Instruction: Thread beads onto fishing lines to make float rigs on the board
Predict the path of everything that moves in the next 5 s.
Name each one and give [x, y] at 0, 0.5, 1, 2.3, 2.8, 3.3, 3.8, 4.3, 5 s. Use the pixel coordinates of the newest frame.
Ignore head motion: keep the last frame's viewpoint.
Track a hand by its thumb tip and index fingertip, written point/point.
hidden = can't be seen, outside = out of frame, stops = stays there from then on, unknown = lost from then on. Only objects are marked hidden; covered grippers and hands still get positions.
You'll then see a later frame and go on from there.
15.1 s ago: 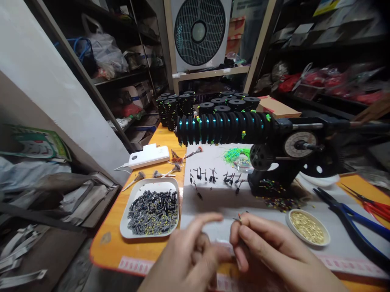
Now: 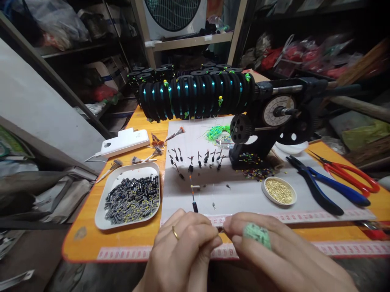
fishing line rig with black sleeve: [195, 207] [199, 202] [195, 203] [193, 203] [189, 197] [195, 201] [195, 200] [190, 201] [189, 199]
small brass bead: hidden hidden hidden hidden hidden hidden [207, 218] [208, 222] [208, 228]
left hand: [211, 235]/[221, 246] [204, 229]/[221, 239] [208, 223]/[222, 227] [205, 223]/[211, 232] [203, 218]/[213, 219] [201, 222]/[207, 230] [205, 223]/[205, 224] [201, 231]/[207, 224] [201, 229]/[206, 232]
right hand: [256, 260]/[227, 246] [254, 241]/[250, 256] [242, 233]/[235, 239] [225, 226]/[213, 231] [222, 211]/[216, 224] [219, 222]/[213, 227] [220, 222]/[208, 217] [222, 221]/[220, 228] [218, 226]/[215, 238]

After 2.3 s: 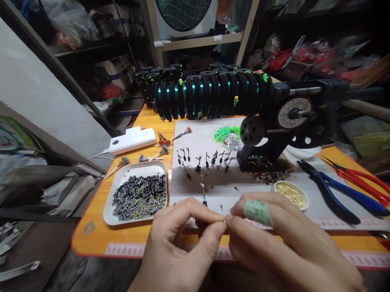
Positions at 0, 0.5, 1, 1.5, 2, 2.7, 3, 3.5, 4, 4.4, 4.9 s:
fishing line rig with black sleeve: [205, 203] [200, 197] [206, 201] [206, 200] [200, 201] [199, 199] [199, 202] [195, 202] [198, 200] [200, 203] [206, 205]
small brass bead: hidden hidden hidden [219, 219] [219, 223] [220, 229] [221, 234] [221, 235] [226, 240] [223, 235] [228, 239]
left hand: [217, 224]/[224, 234] [214, 218]/[226, 220] [212, 223]/[219, 231] [216, 224]/[217, 225] [211, 231]/[219, 225] [211, 230]/[219, 233] [218, 234]/[217, 239] [220, 232]/[219, 240] [227, 236]/[225, 244] [221, 235]/[224, 245] [221, 239]/[226, 245]
right hand: [238, 228]/[226, 232] [234, 213]/[229, 226] [231, 224]/[226, 228] [232, 224]/[221, 218] [233, 223]/[232, 230] [230, 227]/[227, 240] [228, 229]/[222, 241] [226, 225]/[219, 241] [223, 232]/[219, 245] [234, 233]/[230, 242] [235, 238]/[234, 254]

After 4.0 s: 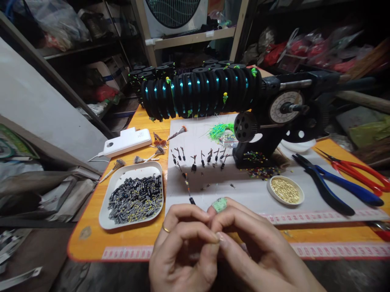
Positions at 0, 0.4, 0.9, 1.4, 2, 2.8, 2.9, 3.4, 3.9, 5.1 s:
fishing line rig with black sleeve: [192, 200] [194, 203] [200, 205] [197, 207] [203, 208] [207, 190] [209, 188] [227, 192] [228, 193] [236, 191]
small brass bead: [219, 240] [217, 235] [222, 238] [229, 246] hidden hidden hidden hidden hidden hidden
left hand: [220, 236]/[219, 243] [215, 235]/[218, 245] [216, 239]/[220, 245] [230, 249]/[226, 253] [225, 245]/[225, 251] [210, 224]/[223, 220] [208, 220]/[220, 219] [218, 215]/[224, 220] [214, 213]/[222, 218] [215, 207]/[223, 215]
right hand: [217, 232]/[213, 245] [228, 232]/[224, 241] [229, 237]/[229, 253] [223, 239]/[219, 252] [238, 245]/[224, 246] [241, 224]/[238, 228] [241, 222]/[236, 225] [246, 222]/[237, 218] [247, 221]/[240, 219] [261, 217]/[253, 214]

